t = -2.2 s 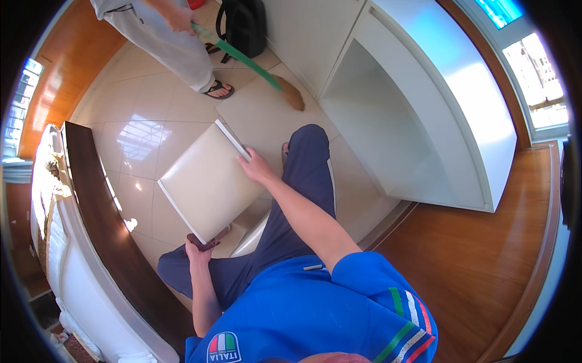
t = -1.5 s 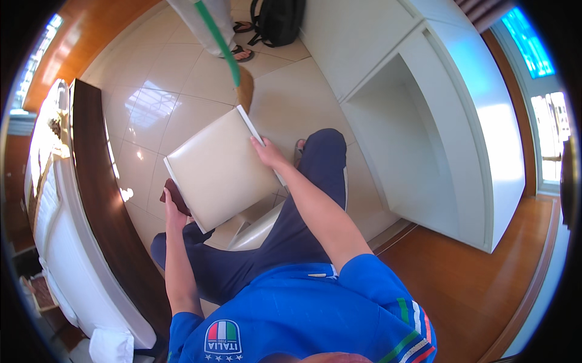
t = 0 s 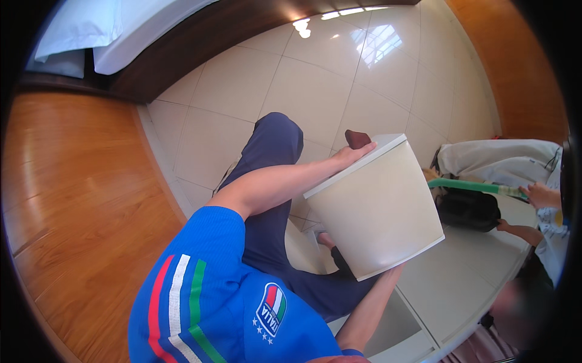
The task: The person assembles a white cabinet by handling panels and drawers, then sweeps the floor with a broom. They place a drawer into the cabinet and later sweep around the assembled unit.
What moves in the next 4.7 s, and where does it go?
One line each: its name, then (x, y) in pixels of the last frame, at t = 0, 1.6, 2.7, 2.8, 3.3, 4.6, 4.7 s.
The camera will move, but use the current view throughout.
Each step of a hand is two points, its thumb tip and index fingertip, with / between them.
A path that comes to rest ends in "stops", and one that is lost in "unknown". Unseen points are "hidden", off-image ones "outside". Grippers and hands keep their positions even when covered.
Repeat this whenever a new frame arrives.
white stool with cream seat: (377, 207) (381, 53) (422, 66) stops
folded brown cloth: (357, 140) (331, 12) (470, 54) (484, 58) (496, 57) (463, 76) (463, 76)
left hand: (372, 145)/(368, 157) (334, 18)/(336, 24) (444, 34)/(437, 46) (459, 37)/(453, 50) (479, 40)/(476, 54) (438, 115)/(422, 104) (435, 136)/(420, 123)
right hand: (407, 235)/(396, 227) (421, 62)/(401, 58) (445, 220)/(437, 226) (448, 225)/(439, 230) (461, 251)/(445, 255) (299, 228)/(276, 211) (301, 234)/(277, 217)

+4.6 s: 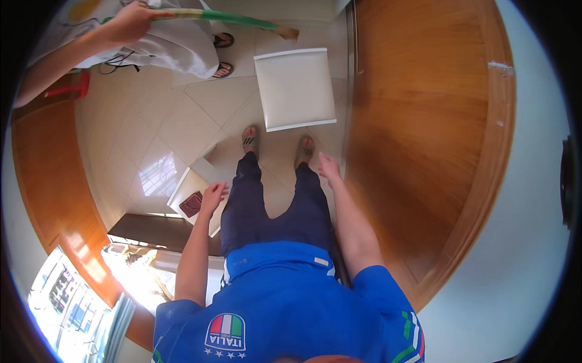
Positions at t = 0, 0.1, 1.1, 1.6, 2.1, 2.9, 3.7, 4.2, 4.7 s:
white stool with cream seat: (295, 89) (295, 89) (293, 90) (310, 172) (315, 218) (313, 211) stops
left hand: (224, 183)/(226, 185) (229, 171)/(230, 174) (285, 64)/(271, 46) (305, 163)/(296, 133) (313, 212)/(309, 180) (239, 178)/(227, 168) (212, 176)/(207, 166) (192, 166)/(191, 167) (174, 196)/(176, 195)
right hand: (318, 156)/(321, 159) (319, 152)/(322, 156) (314, 121)/(304, 127) (313, 200)/(303, 198) (311, 242)/(300, 239) (282, 246)/(285, 246) (302, 245)/(300, 241) (292, 227)/(292, 225) (294, 218)/(295, 214)

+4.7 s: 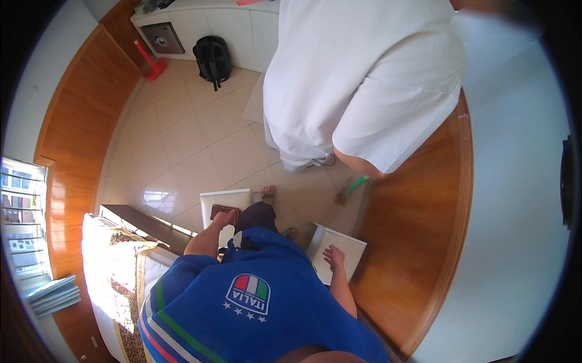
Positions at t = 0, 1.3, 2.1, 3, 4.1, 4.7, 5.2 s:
small white cabinet: (362, 102) (362, 102) (362, 102) (362, 102) (315, 105) stops
left hand: (235, 214)/(234, 215) (211, 150)/(212, 158) (173, 123)/(173, 132) (177, 100)/(175, 108) (272, 35)/(271, 36) (273, 40)/(275, 43) (270, 39)/(272, 43)
right hand: (330, 244)/(329, 245) (297, 205)/(296, 210) (212, 92)/(214, 97) (246, 85)/(248, 98) (247, 109)/(240, 129) (251, 109)/(250, 131) (250, 108)/(245, 130)

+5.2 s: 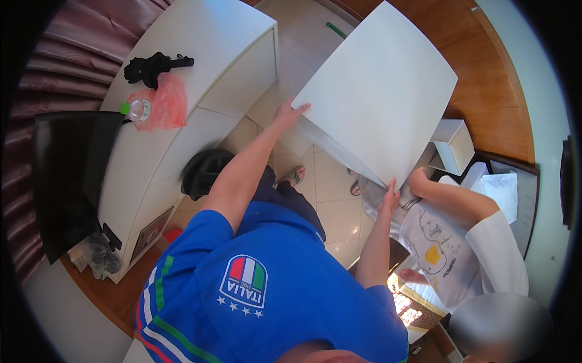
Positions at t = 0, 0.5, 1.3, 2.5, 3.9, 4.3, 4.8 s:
small white cabinet: (377, 100) (383, 94) (382, 98) (367, 119) (344, 142) (339, 148) (332, 150)
left hand: (310, 106)/(299, 101) (317, 91)/(311, 98) (299, 94)/(293, 98) (290, 117)/(281, 118) (253, 164)/(248, 161) (247, 176)/(242, 174) (241, 178)/(238, 177)
right hand: (394, 179)/(396, 187) (402, 183)/(396, 193) (409, 167)/(395, 165) (393, 185)/(382, 182) (366, 218)/(355, 213) (360, 226)/(350, 220) (356, 230)/(349, 224)

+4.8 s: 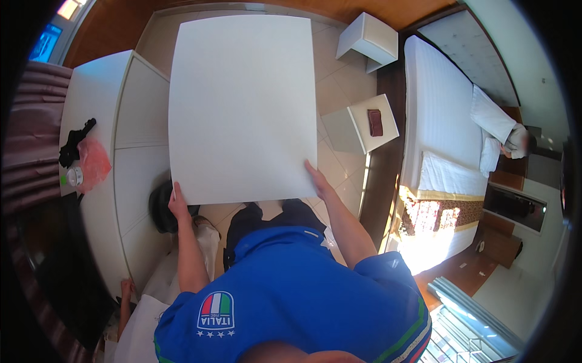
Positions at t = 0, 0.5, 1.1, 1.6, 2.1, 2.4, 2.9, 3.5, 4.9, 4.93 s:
white stool with cream seat: (368, 124) (368, 124) (369, 122) (361, 128) (376, 123) (380, 119) outside stops
small white cabinet: (244, 111) (262, 131) stops
green-handled straw broom: (225, 30) (225, 30) (225, 30) (225, 30) (225, 30) (225, 30) (225, 30) (225, 30) (225, 30) (256, 39)
left hand: (175, 184)/(177, 186) (266, 132)/(249, 129) (355, 127)/(350, 141) (356, 124)/(342, 133) (374, 111)/(359, 114) (378, 108)/(360, 109) (372, 112)/(364, 119) (291, 15)/(285, 20) (188, 35)/(175, 53) (186, 34)/(173, 53)
right hand: (305, 160)/(301, 161) (333, 161)/(330, 162) (393, 121)/(396, 126) (381, 109)/(382, 114) (394, 111)/(396, 119) (397, 115)/(401, 119) (397, 154)/(397, 154) (381, 83)/(379, 84) (233, 23)/(235, 20) (230, 26)/(232, 22)

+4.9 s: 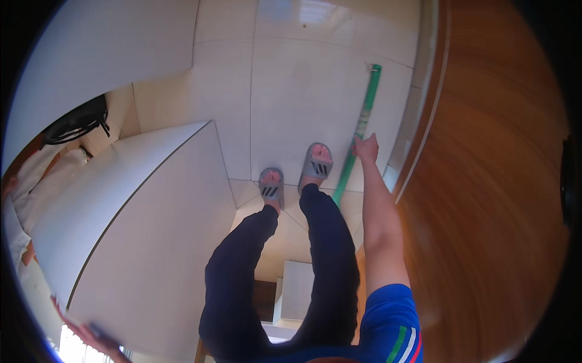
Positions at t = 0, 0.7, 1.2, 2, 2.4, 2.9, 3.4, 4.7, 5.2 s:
green-handled straw broom: (356, 141) (420, 240) (491, 54) outside outside (365, 21) (315, 2) (371, 21) (382, 64)
left hand: (75, 321)/(54, 299) (102, 302)/(75, 291) (101, 302)/(74, 290) (66, 277)/(55, 272) unknown
right hand: (358, 135)/(368, 135) (452, 271)/(436, 261) (488, 350)/(477, 325) outside outside (443, 75)/(431, 50) (346, 20)/(349, 13) (378, 64)/(388, 53) (409, 168)/(414, 138)

